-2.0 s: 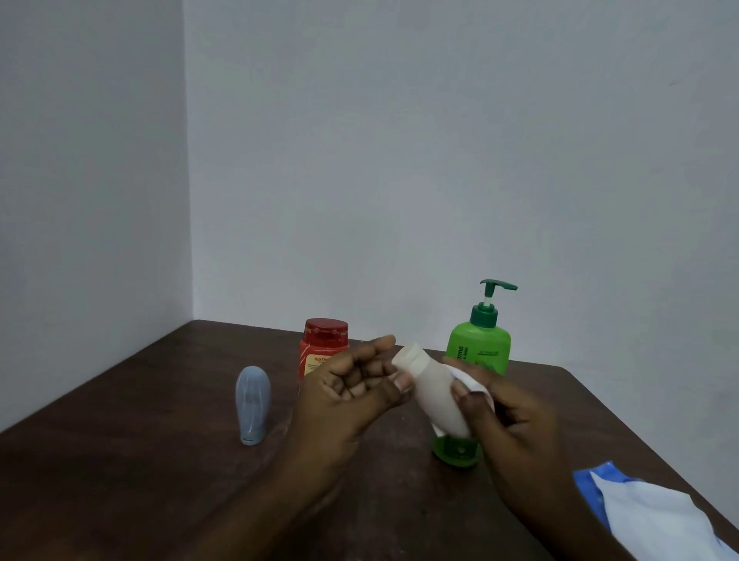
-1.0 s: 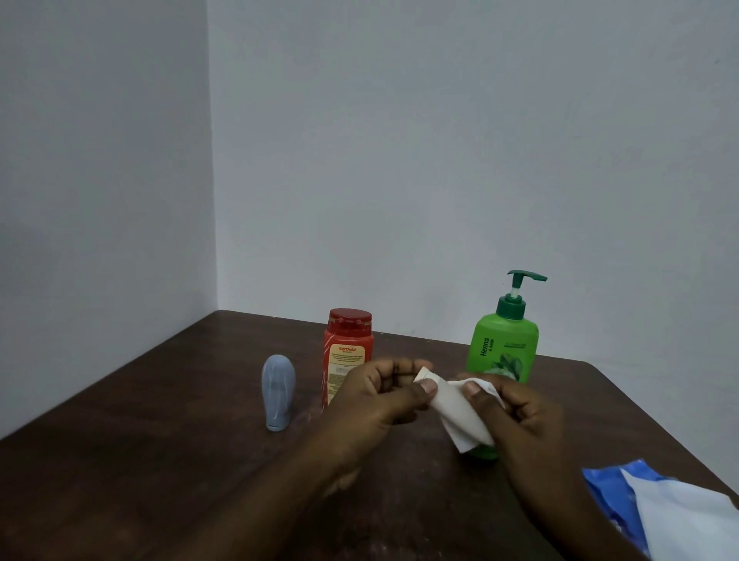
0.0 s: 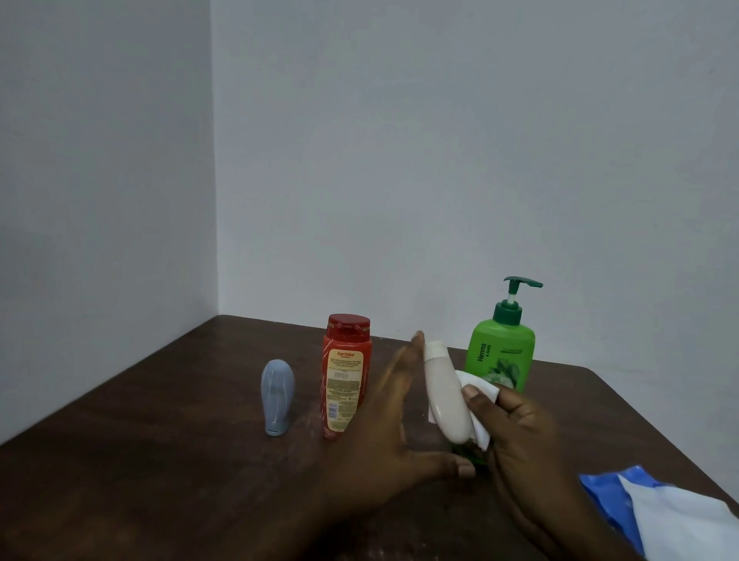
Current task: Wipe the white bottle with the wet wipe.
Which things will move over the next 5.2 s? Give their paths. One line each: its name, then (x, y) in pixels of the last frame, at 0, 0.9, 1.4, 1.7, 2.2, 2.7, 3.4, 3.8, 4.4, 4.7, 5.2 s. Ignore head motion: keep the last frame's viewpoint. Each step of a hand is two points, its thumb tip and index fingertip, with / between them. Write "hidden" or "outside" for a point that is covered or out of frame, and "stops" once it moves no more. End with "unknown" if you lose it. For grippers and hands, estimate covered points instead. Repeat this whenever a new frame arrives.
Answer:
small white bottle: (446, 392) (422, 394) (445, 429) (438, 419) (456, 432) (415, 388) (418, 378) (433, 372) (425, 385) (413, 382) (408, 386)
white wet wipe: (476, 403) (447, 423) (449, 399) (447, 405) (479, 390) (449, 434) (471, 409) (488, 393) (473, 392) (483, 392) (458, 389)
left hand: (480, 467)/(425, 328) (449, 457)/(400, 315) (458, 481)/(427, 328) (462, 468)/(415, 324) (475, 497)/(427, 328) (451, 440)/(395, 305) (451, 428)/(394, 311) (434, 403)/(407, 318) (443, 399)/(415, 365) (433, 394)/(430, 343) (436, 406)/(400, 307)
right hand: (467, 392)/(457, 377) (454, 429)/(436, 396) (455, 415)/(442, 381) (463, 424)/(444, 400) (470, 390)/(462, 372) (471, 432)/(448, 433) (469, 393)/(447, 377) (475, 383)/(465, 373) (463, 401)/(456, 389) (484, 381)/(472, 372) (466, 401)/(449, 360)

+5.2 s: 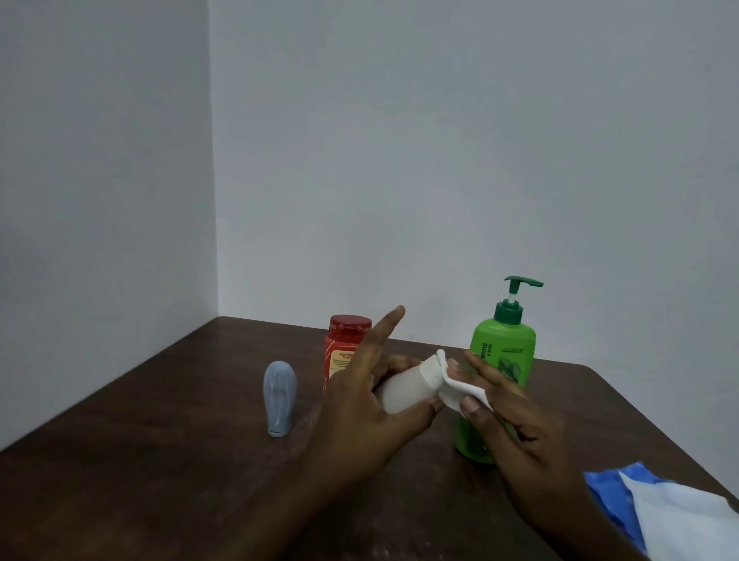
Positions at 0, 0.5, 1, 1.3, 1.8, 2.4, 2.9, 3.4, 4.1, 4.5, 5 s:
small white bottle: (411, 386) (421, 398) (416, 394) (421, 399) (418, 396) (406, 406) (406, 396) (427, 439) (422, 427) (423, 420) (432, 377)
white wet wipe: (461, 389) (468, 383) (469, 390) (469, 386) (464, 390) (502, 389) (399, 448) (488, 371) (472, 406) (469, 457) (499, 427)
left hand: (439, 405)/(402, 308) (448, 415)/(402, 304) (448, 409)/(387, 299) (452, 412)/(396, 301) (450, 414)/(421, 343) (395, 376)/(433, 371) (398, 376)/(435, 376) (426, 402)/(462, 407) (424, 397)/(433, 398) (420, 383)/(425, 382) (416, 385)/(423, 394)
right hand: (469, 401)/(451, 360) (469, 401)/(453, 365) (473, 401)/(460, 369) (473, 399)/(451, 372) (479, 399)/(459, 364) (522, 375)/(509, 374) (421, 463)/(388, 434) (494, 374)/(478, 358) (489, 397)/(465, 394) (471, 437)/(453, 453) (508, 397)/(508, 428)

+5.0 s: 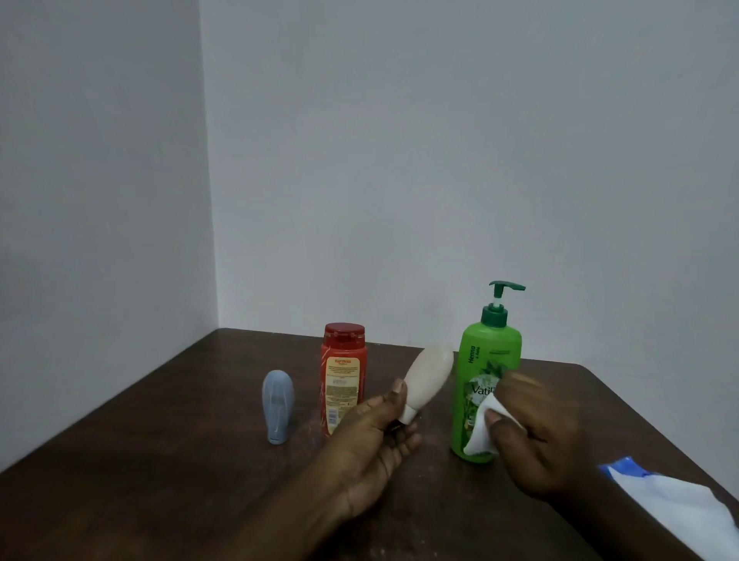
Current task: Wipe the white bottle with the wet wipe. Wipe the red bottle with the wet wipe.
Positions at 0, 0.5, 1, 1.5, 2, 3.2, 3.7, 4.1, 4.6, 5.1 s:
small white bottle: (424, 381) (419, 401) (420, 414) (395, 415) stops
red bottle: (342, 377) (342, 377) (342, 377) (342, 377) (342, 377) (322, 379) (335, 407) (338, 418) (319, 372) (330, 424)
white wet wipe: (485, 426) (506, 424) (494, 430) (494, 430) (403, 419) (391, 291) (387, 301) (332, 333) (298, 441) (337, 339)
left hand: (408, 388)/(416, 397) (427, 425)/(410, 390) (428, 440)/(407, 391) (450, 437)/(383, 350) (335, 315)/(320, 286) (329, 321)/(335, 330) (320, 318)/(371, 354) (321, 329)/(364, 347) (304, 318)/(346, 331) (333, 326)/(370, 347)
right hand: (492, 397)/(495, 427) (516, 402)/(523, 431) (497, 413)/(506, 434) (497, 414)/(503, 430) (401, 397)/(425, 419) (392, 271)/(384, 267) (387, 283)/(383, 298) (338, 345)/(330, 321) (315, 468)/(299, 457) (351, 371)/(328, 340)

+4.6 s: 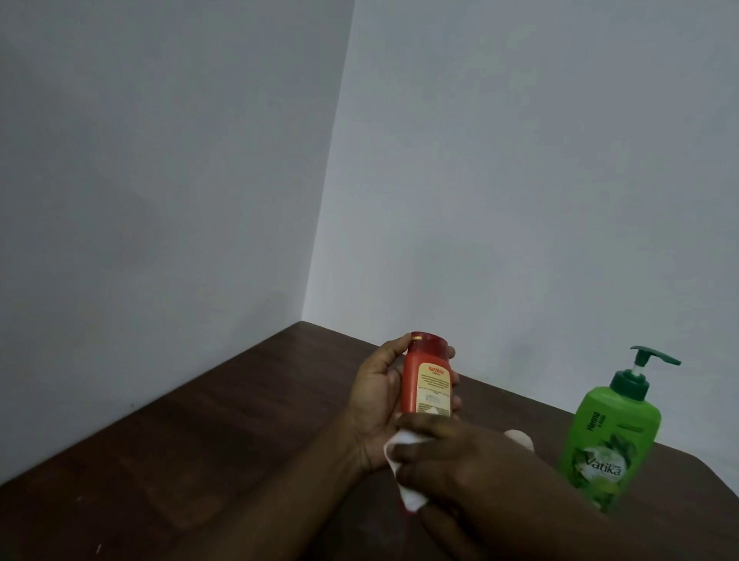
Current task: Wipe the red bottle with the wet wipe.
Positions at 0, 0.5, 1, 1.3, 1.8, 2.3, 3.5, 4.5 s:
red bottle: (425, 399) (435, 458) (432, 455) (417, 422) (423, 437) (425, 436) (417, 417) (425, 418)
white wet wipe: (403, 467) (457, 372) (446, 382) (414, 417) (426, 394) (461, 363) (446, 376) (444, 372)
left hand: (419, 340)/(454, 361) (451, 356)/(485, 387) (451, 359)/(481, 383) (419, 341)/(454, 364) (434, 347)/(467, 373) (428, 338)/(475, 384) (413, 333)/(443, 366) (408, 328)/(440, 362)
right hand: (418, 501)/(402, 484) (470, 411)/(445, 370) (462, 416)/(433, 379) (433, 462)/(401, 424) (440, 436)/(413, 393) (487, 392)/(467, 350) (459, 399)/(436, 348) (449, 391)/(434, 345)

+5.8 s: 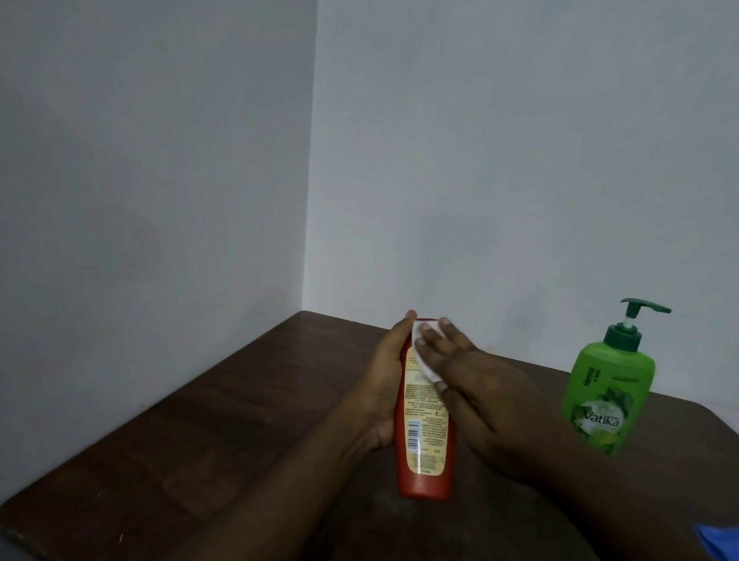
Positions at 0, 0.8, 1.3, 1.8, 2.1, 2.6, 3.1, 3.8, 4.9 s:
red bottle: (425, 409) (420, 420) (408, 391) (398, 364) (410, 408) (401, 398) (392, 389) (414, 418) (406, 405)
white wet wipe: (425, 352) (439, 344) (406, 388) (371, 435) (434, 339) (427, 354) (420, 369) (426, 347) (431, 354)
right hand: (441, 384)/(417, 334) (463, 368)/(439, 322) unknown

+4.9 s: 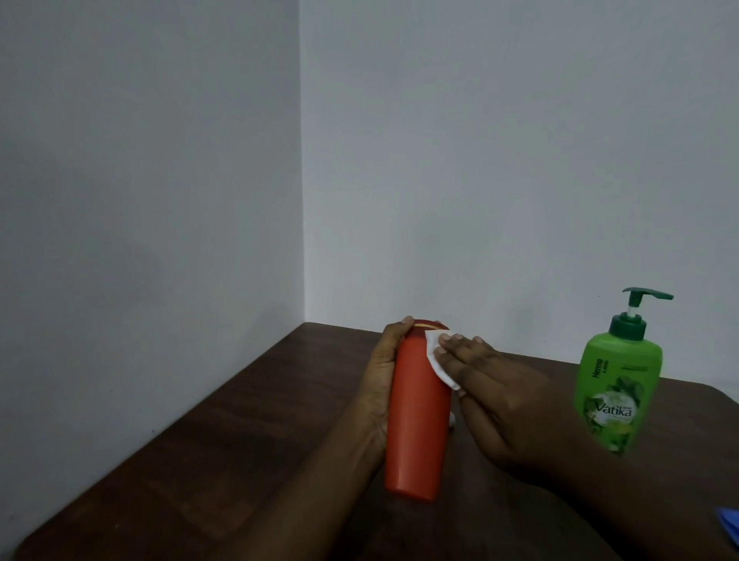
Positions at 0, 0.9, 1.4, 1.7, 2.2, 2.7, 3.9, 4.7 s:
red bottle: (418, 411) (447, 417) (415, 386) (401, 376) (424, 396) (451, 424) (424, 392) (431, 410)
white wet wipe: (439, 357) (462, 361) (435, 395) (435, 413) (443, 416) (465, 382) (452, 413) (489, 350)
left hand: (426, 323)/(457, 343) (439, 321)/(455, 333) (385, 301)/(403, 324) (370, 298)/(391, 320) (411, 305)/(428, 337) (448, 330)/(463, 335) (392, 311)/(413, 313) (421, 319)/(440, 326)
right hand: (466, 390)/(440, 348) (468, 350)/(460, 350) (436, 371)/(445, 422) (427, 389)/(441, 441) (432, 376)/(457, 421) (466, 339)/(464, 360) (443, 384)/(416, 408) (490, 341)/(476, 342)

